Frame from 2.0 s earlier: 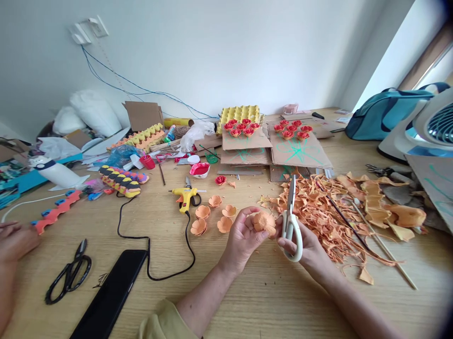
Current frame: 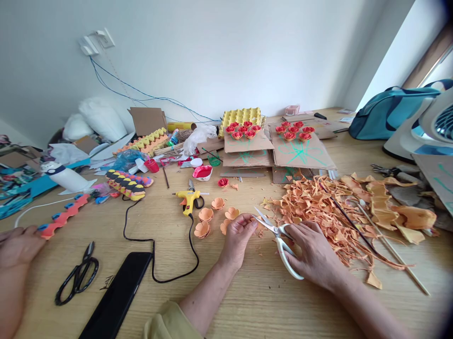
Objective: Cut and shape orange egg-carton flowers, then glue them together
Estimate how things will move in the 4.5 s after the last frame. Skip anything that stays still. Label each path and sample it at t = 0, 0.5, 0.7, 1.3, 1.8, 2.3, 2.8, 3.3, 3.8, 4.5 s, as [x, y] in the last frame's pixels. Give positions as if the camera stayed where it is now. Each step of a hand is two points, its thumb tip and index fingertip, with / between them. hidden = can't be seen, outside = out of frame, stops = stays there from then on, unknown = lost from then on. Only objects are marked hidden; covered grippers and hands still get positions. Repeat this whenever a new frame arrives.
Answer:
white-handled scissors: [279, 238] [280, 240] [280, 241] [281, 243] [282, 245] [282, 244] [281, 240] [290, 229] [296, 219] [293, 221]
orange egg-carton flower: [258, 226] [259, 229] [259, 231] [261, 232] [262, 232] [259, 228] [260, 228] [268, 232] [272, 242] [273, 241]
left hand: [258, 221]/[258, 222] [264, 226]/[264, 228] [265, 228]/[266, 229] [267, 229]/[268, 230] [267, 229]/[268, 231] [268, 231]/[269, 234] [262, 228]/[263, 231] [268, 231]/[262, 235] [272, 238]/[267, 242] [283, 256]/[277, 226]
right hand: [279, 249]/[286, 246] [280, 248]/[285, 246] [279, 250]/[284, 244] [279, 253]/[287, 250] [281, 253]/[293, 256] [281, 252]/[292, 254] [281, 246]/[292, 254] [283, 240]/[289, 244] [285, 238]/[283, 224] [281, 240]/[282, 229]

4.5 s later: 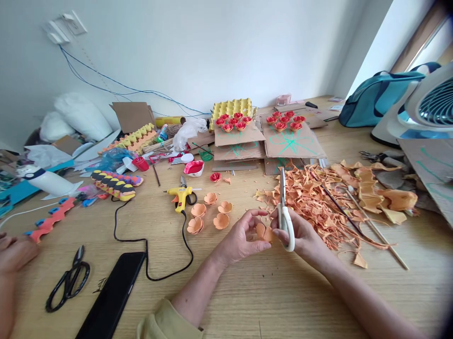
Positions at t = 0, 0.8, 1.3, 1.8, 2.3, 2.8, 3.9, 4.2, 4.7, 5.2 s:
white-handled scissors: [283, 211] [283, 216] [272, 228] [270, 231] [270, 232] [272, 234] [273, 236] [275, 227] [291, 205] [295, 204]
orange egg-carton flower: [264, 233] [259, 219] [248, 211] [247, 210] [248, 212] [249, 213] [247, 210] [249, 210] [265, 221] [271, 220]
left hand: [274, 246]/[268, 217] [265, 225]/[257, 207] [252, 217]/[245, 202] [253, 217]/[244, 203] [257, 220]/[248, 206] [258, 221]/[249, 206] [252, 219]/[244, 200] [253, 219]/[246, 200] [272, 233]/[264, 212] [264, 226]/[266, 224]
right hand: [272, 231]/[273, 220] [268, 231]/[273, 223] [264, 239]/[273, 240] [265, 243]/[275, 238] [265, 244]/[271, 238] [269, 247]/[277, 245] [272, 244]/[284, 249] [271, 234]/[280, 242] [275, 225]/[276, 214] [283, 221]/[282, 210]

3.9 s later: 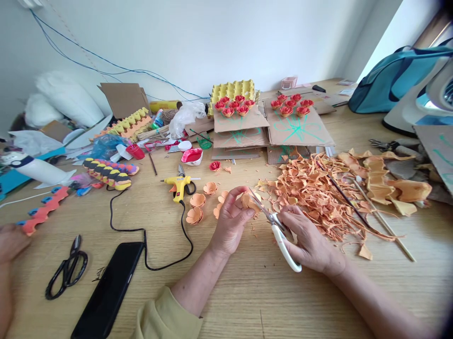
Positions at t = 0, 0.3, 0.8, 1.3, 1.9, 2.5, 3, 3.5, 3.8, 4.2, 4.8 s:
white-handled scissors: [277, 228] [278, 219] [297, 195] [302, 195] [287, 228] [275, 252] [282, 205] [290, 199] [291, 199] [283, 205] [284, 206]
orange egg-carton flower: [250, 201] [251, 201] [268, 213] [275, 211] [228, 197] [220, 197] [256, 220] [265, 220] [262, 219] [268, 225] [268, 225]
left hand: [255, 211]/[246, 190] [256, 210]/[248, 191] [275, 225]/[267, 203] [267, 217]/[269, 216] [225, 204]/[222, 203] [220, 204]/[217, 206] [249, 228]/[251, 234] [249, 229]/[257, 222] [256, 233]/[262, 222] [263, 232]/[267, 233] [267, 235]/[269, 230]
right hand: [275, 236]/[287, 241] [274, 225]/[284, 233] [279, 217]/[280, 205] [288, 213]/[286, 201] [284, 236]/[300, 245] [277, 254]/[289, 259] [279, 210]/[292, 219] [284, 208]/[289, 212] [283, 209]/[290, 211] [278, 213]/[284, 216] [280, 216]/[284, 218]

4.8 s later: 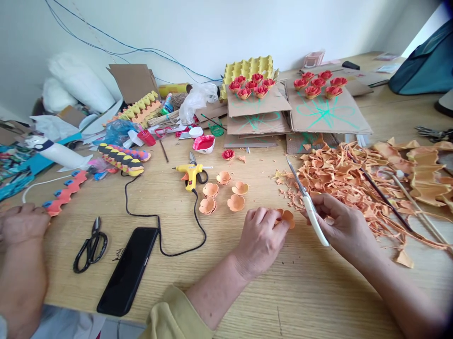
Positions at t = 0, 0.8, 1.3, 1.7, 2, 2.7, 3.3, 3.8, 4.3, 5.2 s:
white-handled scissors: [307, 201] [306, 204] [306, 204] [305, 205] stops
orange egg-carton flower: [287, 219] [271, 211] [271, 211] [271, 211] [271, 211] [271, 211] hidden hidden hidden hidden
orange egg-carton flower: [236, 202] [236, 202] [236, 202] [263, 203] [270, 207] [271, 207] [272, 207] [271, 207] [270, 206] [273, 210]
small orange egg-carton flower: [240, 188] [240, 188] [240, 188] [240, 188] [240, 188] [240, 188] [240, 188] [240, 188] [240, 188] [257, 190]
left hand: [286, 230]/[288, 226] [249, 214]/[253, 208] [233, 211]/[234, 215] [257, 212]/[259, 217] [266, 216]/[266, 221] [267, 219]/[268, 218] [278, 215]/[275, 197] [272, 212]/[273, 197] [271, 210]/[269, 194] [253, 200]/[256, 201]

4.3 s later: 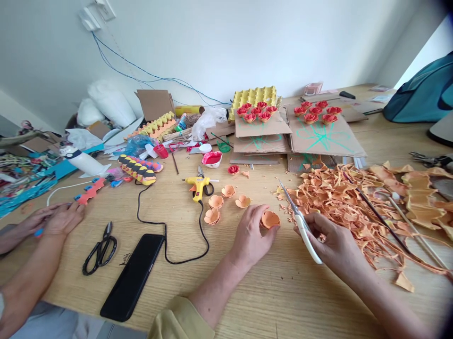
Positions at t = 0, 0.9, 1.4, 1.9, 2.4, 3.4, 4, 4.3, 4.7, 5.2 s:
white-handled scissors: [300, 220] [302, 221] [303, 222] [301, 220] [296, 226] [276, 212] [264, 203] [264, 203] [266, 198] [259, 187]
small orange egg-carton flower: [243, 202] [259, 203] [272, 218] [271, 220] [249, 209] [251, 214] [251, 205] [251, 205] [247, 202] [247, 202]
left hand: [272, 224]/[270, 208] [256, 213]/[258, 214] [267, 227]/[271, 228] [272, 230]/[271, 213] [251, 215]/[248, 198] [254, 221]/[252, 205] [252, 213]/[253, 200] [251, 214]/[251, 194] [258, 223]/[266, 210] [249, 221]/[259, 215]
right hand: [297, 229]/[301, 232] [299, 228]/[304, 233] [300, 228]/[305, 233] [299, 228]/[303, 232] [296, 235]/[305, 239] [277, 217]/[289, 225] [267, 210]/[274, 211] [267, 209]/[274, 210] [270, 208]/[276, 209] [261, 192]/[267, 192]

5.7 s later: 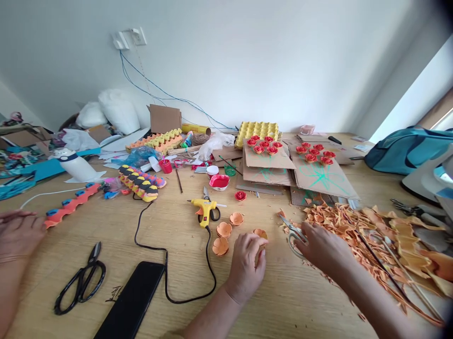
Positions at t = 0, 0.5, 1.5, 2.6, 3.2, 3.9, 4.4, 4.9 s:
white-handled scissors: [292, 230] [298, 236] [272, 227] [272, 225] [280, 229] stops
thin wooden stick: [414, 283] [414, 283] [414, 283] [414, 283] [414, 283] [426, 283] outside [324, 254]
left hand: [259, 252]/[268, 245] [257, 248]/[263, 237] [260, 248]/[268, 241] [196, 219]/[203, 220] [201, 219]/[204, 218] [220, 224]/[219, 222] [232, 231]/[232, 229] [283, 270]/[288, 278]
right hand: [296, 237]/[302, 238] [297, 244]/[303, 247] [277, 231]/[283, 232] [277, 234]/[280, 232] [328, 258]/[324, 261] [409, 266]/[412, 274] outside [324, 244]/[316, 241]

